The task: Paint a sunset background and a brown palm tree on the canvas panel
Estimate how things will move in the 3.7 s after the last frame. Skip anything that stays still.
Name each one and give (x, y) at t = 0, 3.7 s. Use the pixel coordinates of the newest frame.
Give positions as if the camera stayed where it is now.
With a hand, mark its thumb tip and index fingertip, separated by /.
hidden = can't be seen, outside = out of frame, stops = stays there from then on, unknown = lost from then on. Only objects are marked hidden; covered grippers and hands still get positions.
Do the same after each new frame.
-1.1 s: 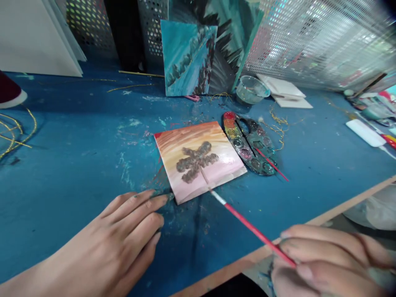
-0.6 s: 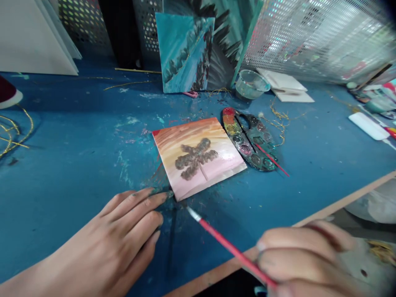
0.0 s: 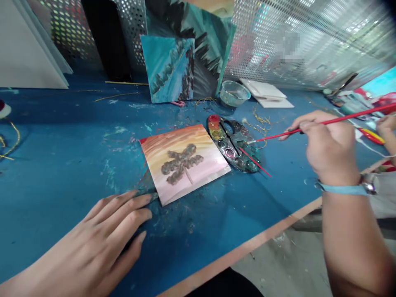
long red-handled paintbrush: (312, 126) (262, 193)
right hand: (301, 125)/(286, 132) (248, 191)/(243, 180)

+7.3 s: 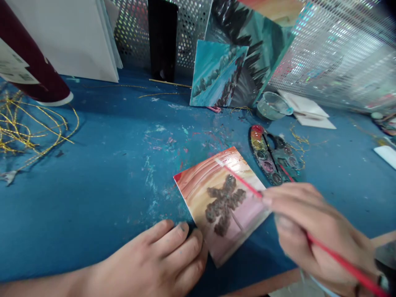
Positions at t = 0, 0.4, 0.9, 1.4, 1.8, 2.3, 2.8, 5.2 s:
long red-handled paintbrush: (278, 210) (261, 225) (237, 254) (253, 237) (237, 241) (229, 242) hidden (252, 238)
left hand: (198, 272)/(204, 257) (200, 271)/(205, 255) (202, 272)/(205, 254) (201, 273)/(204, 256) (204, 283)/(204, 259) (203, 277)/(203, 261) (200, 276)/(202, 259) (206, 277)/(205, 256)
right hand: (273, 214)/(259, 220) (256, 221)/(242, 225) (254, 219)/(252, 207) (260, 227)/(245, 230) (249, 257)/(225, 251) (244, 243)/(227, 238) unknown

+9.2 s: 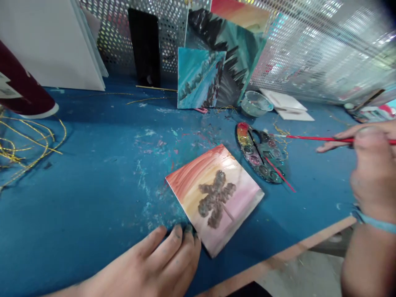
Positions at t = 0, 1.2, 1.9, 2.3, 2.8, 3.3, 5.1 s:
long red-handled paintbrush: (343, 140) hidden hidden (254, 226) (242, 244) (242, 252) (265, 226)

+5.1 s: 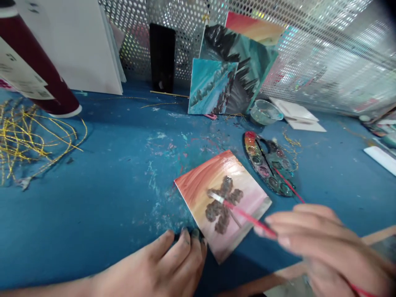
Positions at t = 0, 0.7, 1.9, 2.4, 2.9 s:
long red-handled paintbrush: (275, 236) (292, 207) (290, 214) (349, 188) (393, 169)
sunset palm tree canvas panel: (223, 203) (222, 203) (222, 203) (224, 202) (230, 187)
left hand: (196, 268)/(204, 257) (194, 270)/(202, 257) (191, 267)/(203, 257) (189, 277)/(199, 263) (213, 290)/(217, 254)
right hand: (291, 251)/(277, 253) (279, 203)/(265, 204) (266, 197)/(256, 197) unknown

